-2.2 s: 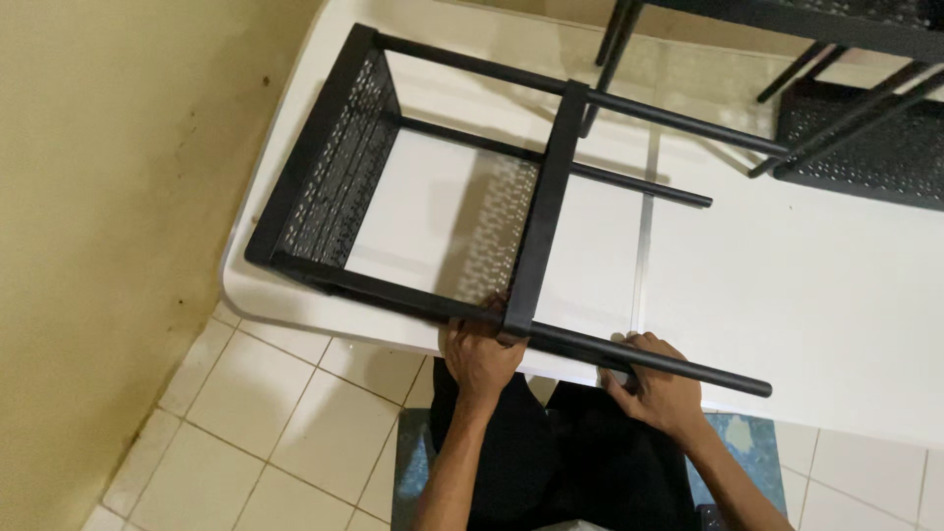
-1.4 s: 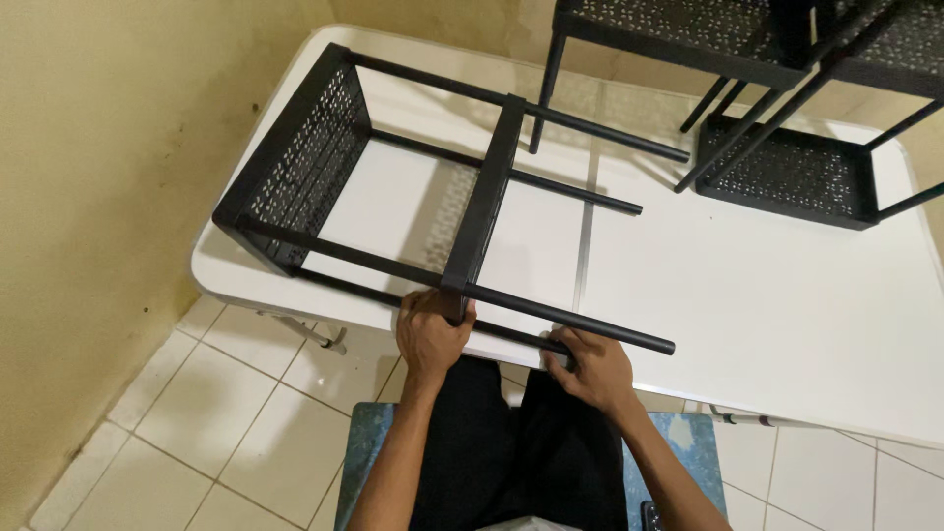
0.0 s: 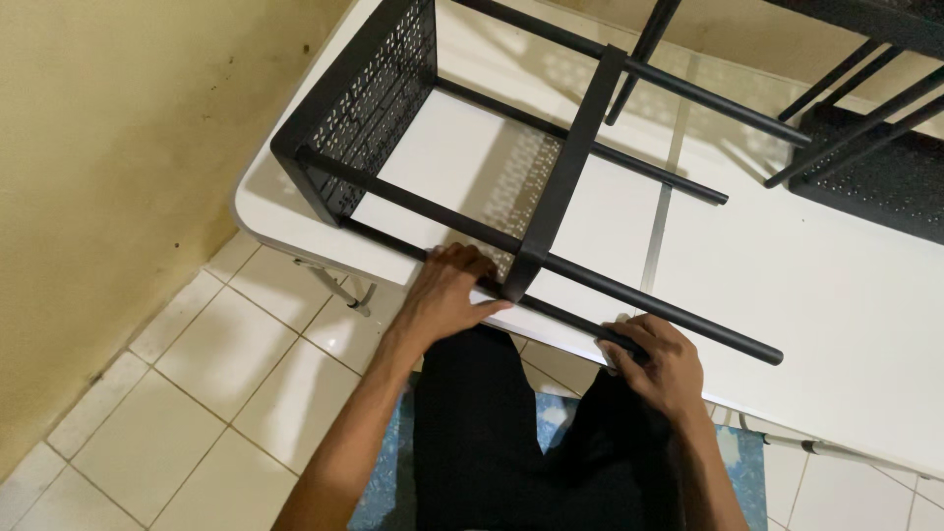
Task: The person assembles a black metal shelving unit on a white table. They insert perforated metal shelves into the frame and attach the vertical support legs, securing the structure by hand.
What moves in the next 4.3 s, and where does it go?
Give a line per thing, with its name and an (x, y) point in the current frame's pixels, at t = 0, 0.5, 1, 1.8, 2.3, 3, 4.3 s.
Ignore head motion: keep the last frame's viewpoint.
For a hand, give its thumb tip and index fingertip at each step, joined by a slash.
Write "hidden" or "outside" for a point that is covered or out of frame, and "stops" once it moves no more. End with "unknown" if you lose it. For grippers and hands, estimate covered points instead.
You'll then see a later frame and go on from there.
black two-tier shelf frame: (494, 174) (497, 168) (499, 162) (504, 163) (513, 156) (522, 152) (522, 152)
black tubular support leg: (597, 330) (603, 339) (604, 339) (600, 383) (610, 376) (615, 397) (628, 399)
left hand: (509, 311)/(488, 273) (512, 312)/(473, 278) (510, 313)/(473, 276) (509, 309)/(469, 271) (515, 305)/(481, 268) (626, 400)/(623, 368) (581, 434)/(582, 418)
right hand: (603, 344)/(611, 324) (611, 351)/(618, 340) (624, 340)/(620, 368) (607, 424)/(593, 419) (596, 423)/(579, 404) (577, 428)/(570, 410) (630, 405)/(635, 373)

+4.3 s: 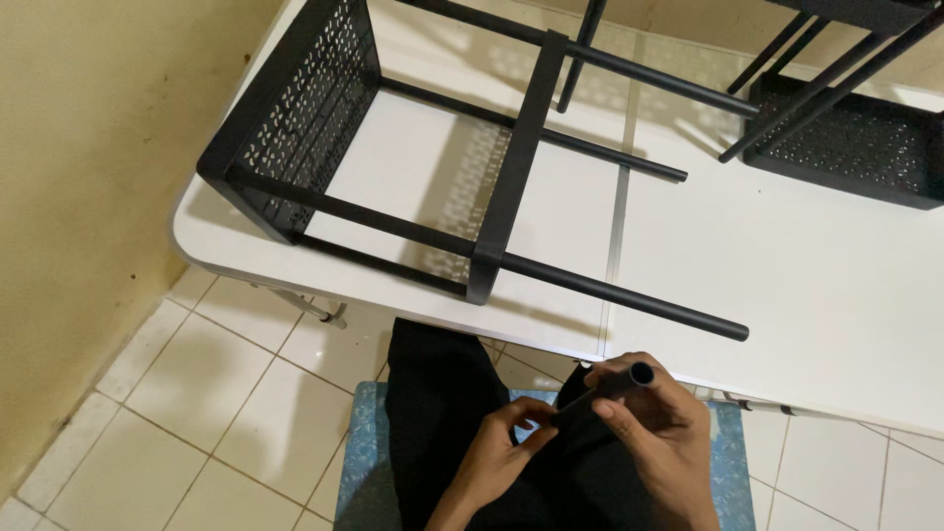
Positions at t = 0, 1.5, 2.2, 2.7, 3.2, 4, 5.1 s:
black two-tier shelf frame: (457, 162) (445, 153) (451, 141) (445, 161) (451, 157) (440, 148) (440, 162)
black tubular support leg: (597, 395) (580, 333) (580, 332) stops
left hand: (557, 433)/(557, 417) (461, 314)/(462, 295) (459, 311)/(464, 301) (467, 302)/(464, 281) stops
right hand: (595, 404)/(598, 371) (575, 347)/(567, 328) (555, 350)/(552, 325) (548, 328)/(548, 302) stops

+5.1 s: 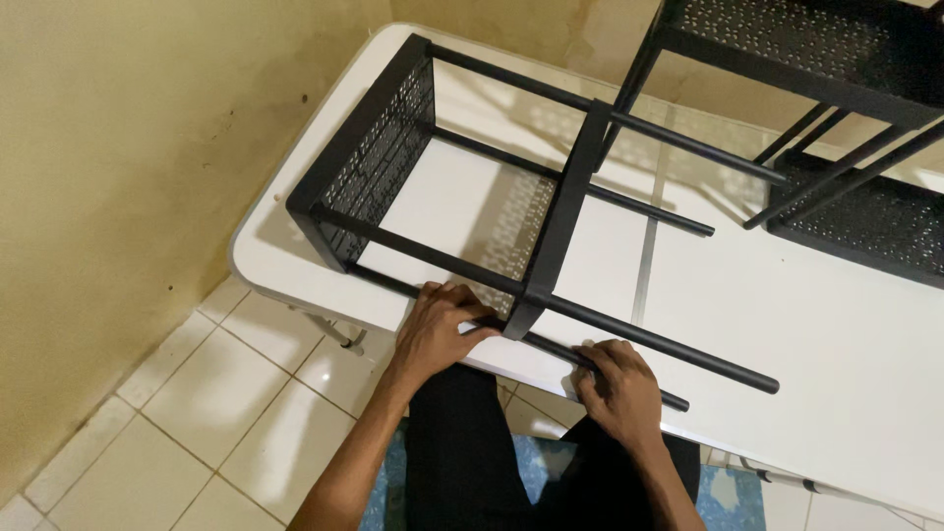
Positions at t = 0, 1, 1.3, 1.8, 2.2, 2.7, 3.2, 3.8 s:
black two-tier shelf frame: (499, 209) (506, 215) (504, 214) (505, 215) (503, 213) (504, 211) (509, 215) (502, 236)
black tubular support leg: (606, 370) (612, 375) (612, 375) (612, 375) (612, 375) (612, 375) (612, 375) (612, 406)
left hand: (497, 338)/(490, 315) (418, 261)/(447, 241) (415, 242)/(433, 243) (550, 265)/(532, 252) (504, 245)/(457, 288) (499, 240)/(461, 288) (566, 273)/(524, 300) (567, 306)/(529, 334)
right hand: (584, 373)/(581, 348) (766, 375)/(750, 348) (758, 382)/(743, 368) (763, 386)/(742, 369) (785, 358)/(737, 341) (740, 351)/(712, 353) (713, 370)/(698, 360) (727, 412)/(701, 406)

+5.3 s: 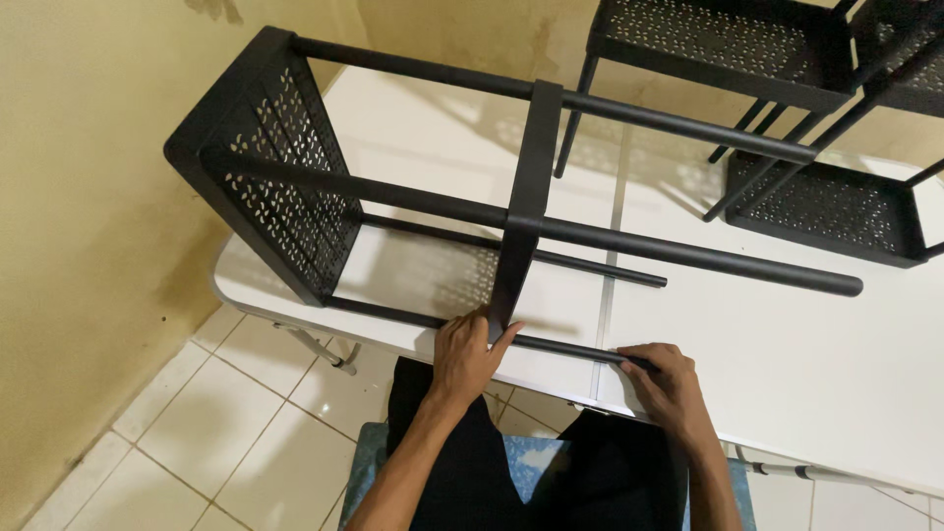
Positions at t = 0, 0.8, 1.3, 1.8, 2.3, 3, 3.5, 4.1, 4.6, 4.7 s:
black two-tier shelf frame: (457, 207) (451, 181) (459, 178) (467, 188) (457, 278) (453, 252) (458, 228) (468, 234) stops
black tubular support leg: (600, 268) (582, 234) (601, 221) (606, 225) (604, 185) (603, 152) (608, 134) (620, 143) (620, 153) (619, 151)
left hand: (520, 327)/(488, 338) (327, 182)/(393, 206) (388, 196)/(421, 252) (398, 201)/(424, 253) (381, 346)/(409, 385) (406, 350)/(407, 348) (370, 337)/(390, 313) (369, 280)/(403, 325) (370, 291)/(403, 332) (363, 295)/(403, 336)
right hand: (624, 364)/(622, 353) (749, 247)/(702, 267) (730, 241)/(700, 302) (722, 245)/(704, 297) (702, 357)/(690, 399) (587, 364)/(571, 368) (624, 355)/(604, 344) (713, 317)/(714, 352) (710, 332)/(705, 364) (706, 332)/(704, 362)

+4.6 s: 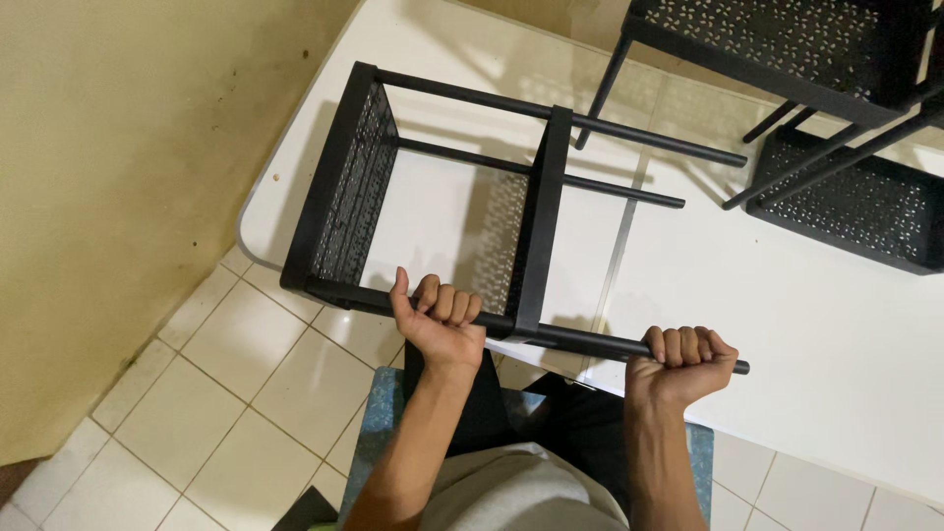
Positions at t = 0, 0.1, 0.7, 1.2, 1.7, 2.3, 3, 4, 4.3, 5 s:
black two-tier shelf frame: (490, 221) (489, 221) (489, 224) (486, 219) (500, 231) (484, 244) (512, 207) stops
black tubular support leg: (658, 142) (657, 139) (660, 140) (658, 135) (677, 143) (727, 152) (778, 204) (739, 309) (740, 314) (738, 326)
left hand: (394, 271)/(423, 311) (387, 275)/(423, 315) (368, 330)/(391, 317) (533, 348)/(525, 321) (523, 354)/(523, 337) (500, 351)/(505, 326) (498, 346)/(504, 339) (425, 191)/(445, 252) (434, 209)/(454, 266) (436, 228)/(452, 278)
right hand: (716, 333)/(705, 362) (712, 332)/(704, 359) (775, 356)/(768, 356) (562, 285)/(585, 246) (536, 271)/(581, 206) (512, 320)/(593, 272) (527, 296)/(588, 257) (839, 295)/(796, 327) (812, 292)/(778, 339) (802, 308)/(766, 352)

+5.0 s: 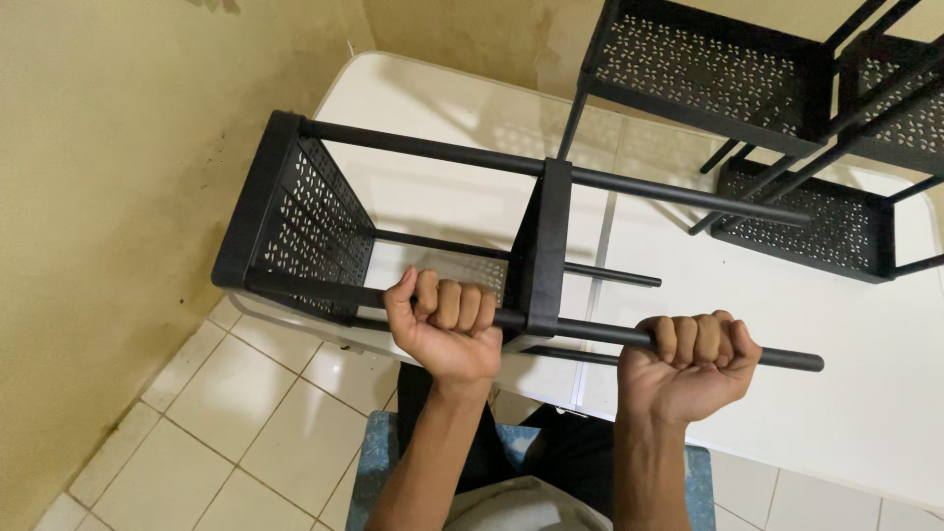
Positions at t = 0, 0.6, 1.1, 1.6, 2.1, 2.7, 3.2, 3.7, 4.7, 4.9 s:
black two-tier shelf frame: (475, 254) (475, 254) (481, 255) (504, 248) (488, 238) (469, 248) stops
black tubular support leg: (690, 345) (687, 350) (688, 366) (681, 395) (661, 386) (584, 375) (584, 370) (571, 366) (579, 372) (581, 371)
left hand: (406, 272)/(424, 317) (405, 275)/(424, 320) (504, 308)/(523, 302) (533, 314)/(540, 316) (527, 334)/(523, 335) (494, 359)/(482, 329) (455, 357)/(457, 328) (430, 309)/(443, 310) (405, 313)/(420, 309) (382, 305)/(389, 299)
right hand: (742, 324)/(718, 367) (736, 330)/(714, 370) (735, 354)/(721, 397) (733, 397)/(711, 430) (712, 385)/(694, 415) (604, 363)/(594, 371) (610, 377)/(588, 366) (629, 353)/(609, 337) (725, 362)/(718, 369) (731, 359)/(720, 369)

